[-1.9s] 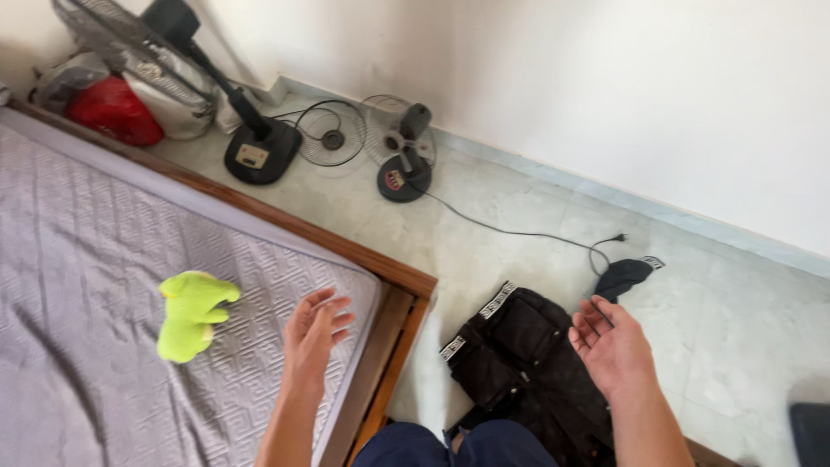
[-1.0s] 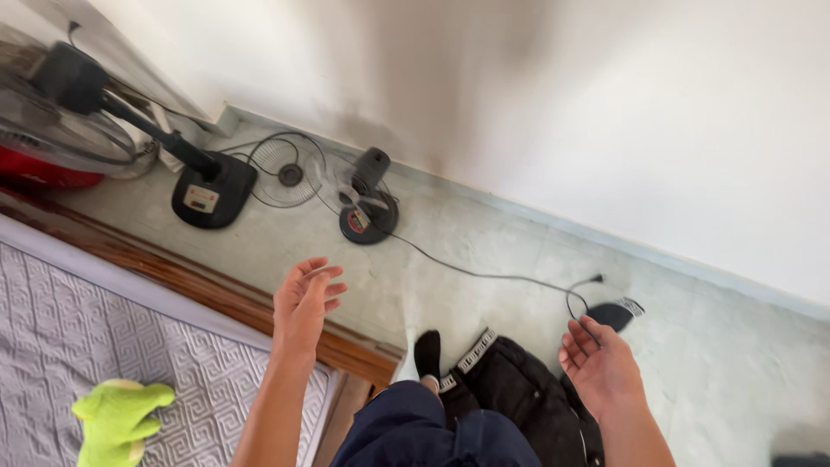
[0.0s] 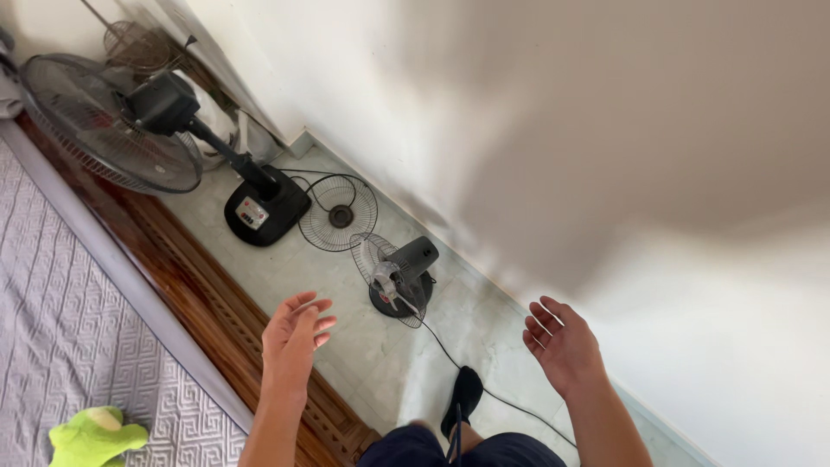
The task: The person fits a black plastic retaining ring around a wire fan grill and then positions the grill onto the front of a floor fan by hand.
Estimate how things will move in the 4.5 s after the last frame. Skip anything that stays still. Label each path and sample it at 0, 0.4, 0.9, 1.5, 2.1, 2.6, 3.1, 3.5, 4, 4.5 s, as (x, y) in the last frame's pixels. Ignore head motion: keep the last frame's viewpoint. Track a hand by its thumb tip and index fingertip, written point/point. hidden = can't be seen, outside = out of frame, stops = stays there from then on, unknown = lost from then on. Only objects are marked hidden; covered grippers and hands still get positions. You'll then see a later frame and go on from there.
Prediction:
round wire front fan grill: (340, 214) (340, 214) (340, 214) (340, 214) (340, 214) (340, 214) (340, 214) (362, 196) (344, 198) (301, 181)
black plastic retaining ring: (337, 213) (337, 213) (337, 213) (337, 213) (337, 213) (337, 213) (337, 213) (365, 195) (347, 196) (304, 177)
left hand: (310, 309)/(315, 295) (309, 305)/(311, 294) (263, 227)/(271, 221) (305, 206)/(311, 206) (300, 220)/(305, 222) (302, 226)/(305, 230) (319, 229)/(315, 232) (328, 224)/(323, 227) (320, 222)/(316, 222) (285, 219)/(280, 220)
right hand: (551, 305)/(542, 302) (525, 267)/(517, 268) (467, 234)/(463, 235) (375, 220)/(373, 221) (369, 219)/(366, 220) (337, 219)/(334, 223) (350, 234)/(348, 236) (354, 242)/(351, 244) (351, 236)/(349, 237) (333, 251)/(334, 252)

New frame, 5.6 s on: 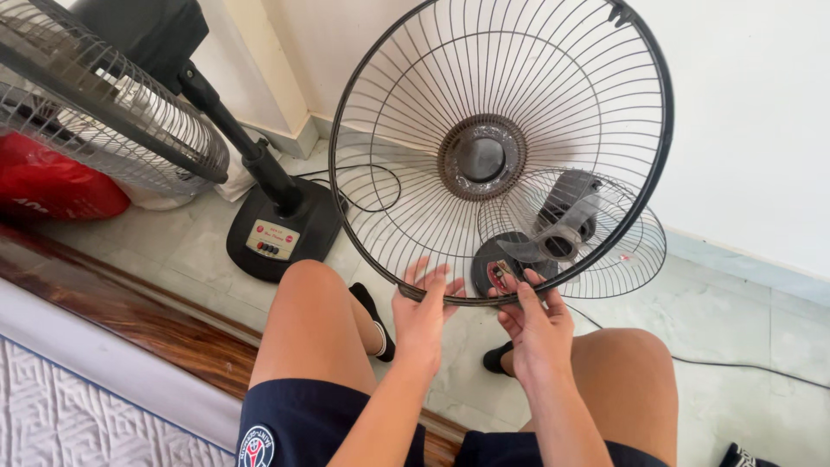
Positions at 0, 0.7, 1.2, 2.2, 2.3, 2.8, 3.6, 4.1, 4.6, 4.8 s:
round wire front fan grill: (486, 154) (490, 171) (513, 193) (485, 286) (488, 299) (494, 324) (456, 273) (467, 303) (474, 321) (475, 324)
black plastic retaining ring: (501, 143) (506, 159) (532, 187) (488, 285) (491, 299) (496, 327) (462, 280) (473, 312) (483, 329) (482, 334)
left hand: (441, 277)/(430, 261) (433, 281)/(432, 268) (432, 292)/(432, 277) (398, 300)/(406, 256) (404, 305)/(417, 263) (416, 325)/(433, 285) (362, 270)/(371, 227) (345, 273)/(361, 253) (354, 275)/(364, 265) (361, 273)/(366, 268)
right hand: (526, 286)/(528, 274) (514, 304)/(521, 286) (529, 311)/(549, 309) (459, 270)/(459, 271) (439, 280)/(436, 288) (431, 306)/(442, 344) (598, 294)/(601, 286) (606, 290)/(591, 291) (621, 284)/(596, 298) (620, 286)/(595, 298)

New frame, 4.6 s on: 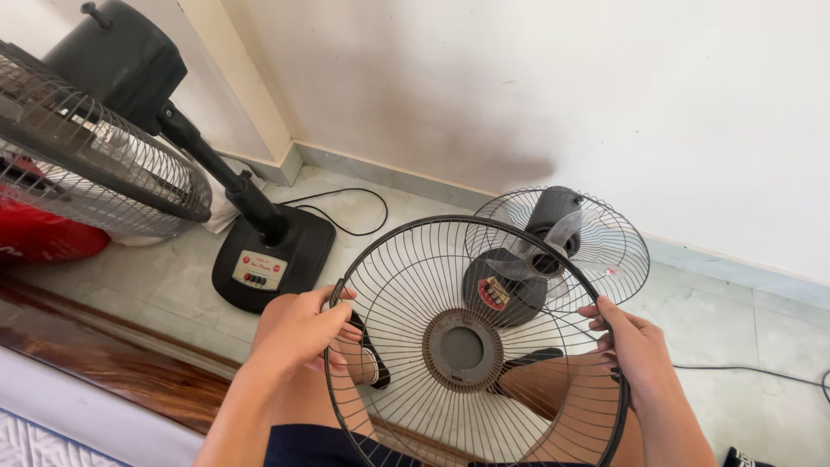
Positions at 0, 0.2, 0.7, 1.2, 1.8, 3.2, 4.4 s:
round wire front fan grill: (467, 348) (468, 351) (461, 356) (450, 340) (452, 336) (462, 338) (543, 276)
black plastic retaining ring: (476, 355) (475, 360) (469, 367) (455, 348) (457, 345) (470, 346) (568, 272)
left hand: (344, 310)/(353, 299) (351, 308)/(355, 302) (373, 279)/(363, 290) (347, 276)/(346, 285) (344, 294)/(338, 286) (337, 280)/(357, 291) (374, 280)/(398, 279)
right hand: (604, 300)/(582, 316) (603, 302)/(581, 316) (602, 309)/(575, 320) (582, 322)/(568, 311) (577, 328)/(570, 306) (612, 316)/(581, 314) (621, 328)/(567, 305)

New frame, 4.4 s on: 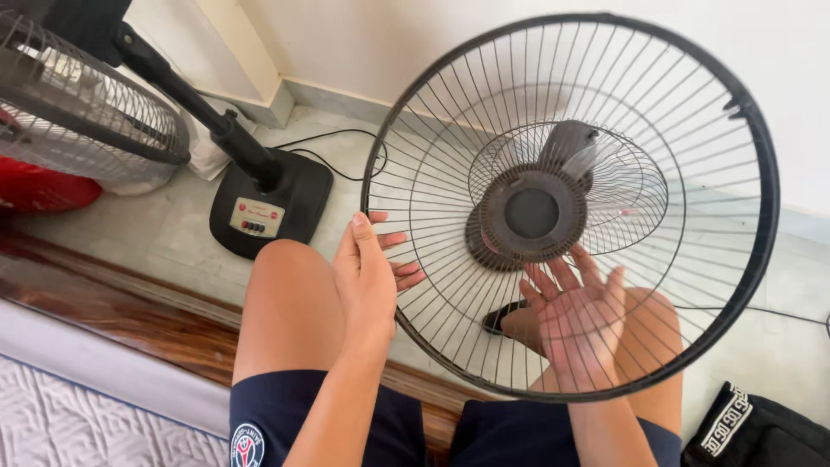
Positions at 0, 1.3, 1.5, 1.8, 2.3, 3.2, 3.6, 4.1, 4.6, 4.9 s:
round wire front fan grill: (542, 211) (515, 173) (509, 183) (485, 194) (497, 216) (532, 272) (526, 281) (496, 310) (505, 328) (499, 337)
black plastic retaining ring: (569, 206) (529, 167) (521, 182) (494, 198) (507, 223) (546, 281) (540, 285) (507, 320) (515, 341) (509, 346)
left hand: (357, 219)/(385, 217) (470, 316)/(426, 241) (412, 262)/(387, 214) (396, 248)/(357, 189) (318, 184)/(341, 178) (401, 174)/(432, 187) (425, 165)/(442, 178) (560, 156)/(545, 159) (511, 191)/(517, 198) (507, 191)/(502, 216)
right hand: (623, 265)/(567, 242) (591, 276)/(554, 266) (598, 280)/(553, 269) (586, 278)/(535, 264) (630, 276)/(575, 270) (690, 332)/(627, 319) (682, 313)/(617, 308) (659, 337)/(599, 312) (670, 347)/(610, 325) (664, 353)/(611, 329)

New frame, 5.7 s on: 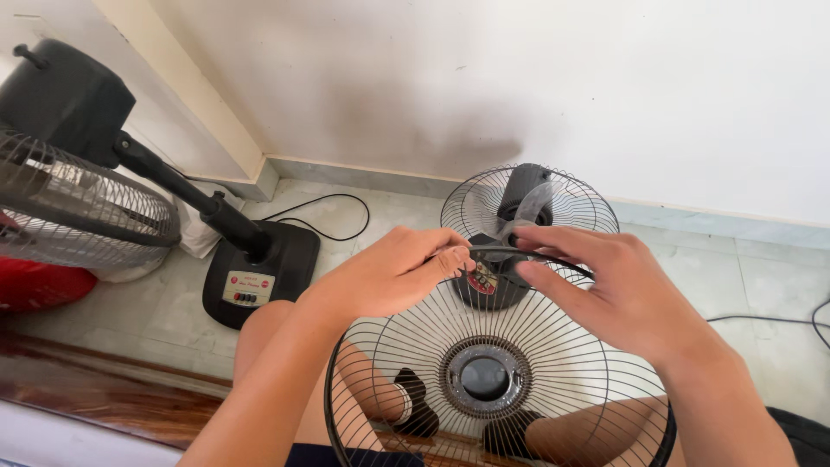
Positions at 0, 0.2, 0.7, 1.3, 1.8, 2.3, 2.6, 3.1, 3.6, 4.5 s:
round wire front fan grill: (489, 376) (479, 377) (471, 385) (471, 382) (483, 366) (483, 368) (495, 347) (520, 316) (480, 352) (468, 382)
black plastic retaining ring: (499, 388) (491, 387) (492, 392) (490, 387) (501, 375) (503, 377) (487, 356) (312, 253) (352, 232) (360, 227)
left hand: (459, 253)/(465, 258) (453, 252)/(463, 256) (452, 253)/(459, 273) (419, 253)/(451, 270) (378, 268)/(412, 269) (376, 286)/(407, 289) (367, 283)/(389, 287) (302, 237)/(314, 234) (305, 235)/(320, 237) (296, 236)/(309, 248)
right hand: (524, 272)/(518, 231) (491, 251)/(481, 242) (483, 249)/(497, 265) (511, 239)/(509, 245) (543, 250)/(538, 234) (554, 249)/(553, 234) (626, 240)/(628, 231) (660, 296)/(662, 285) (556, 329)/(563, 325) (542, 392)/(548, 392)

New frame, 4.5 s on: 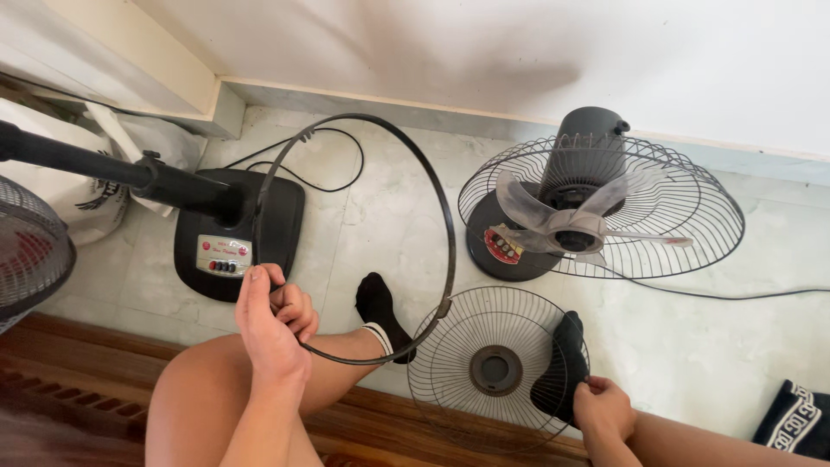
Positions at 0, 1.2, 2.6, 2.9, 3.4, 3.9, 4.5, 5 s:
round wire front fan grill: (497, 370) (498, 390) stops
black plastic retaining ring: (355, 239) (433, 267) (590, 298) (564, 282) (579, 275) (616, 264) (599, 269) (577, 254)
left hand: (256, 267)/(279, 282) (226, 344)/(263, 368) (432, 348)/(406, 308) (425, 336)/(403, 301) (395, 310)/(378, 266) (412, 295)/(403, 243) (428, 222)/(442, 175) (413, 211)/(405, 176)
right hand: (584, 387)/(590, 383) (642, 345)/(615, 329) (781, 458)/(797, 409) (743, 461)/(779, 415) (730, 450)/(744, 404) (705, 409)/(711, 380) (739, 331)/(773, 293) (752, 331)/(742, 305)

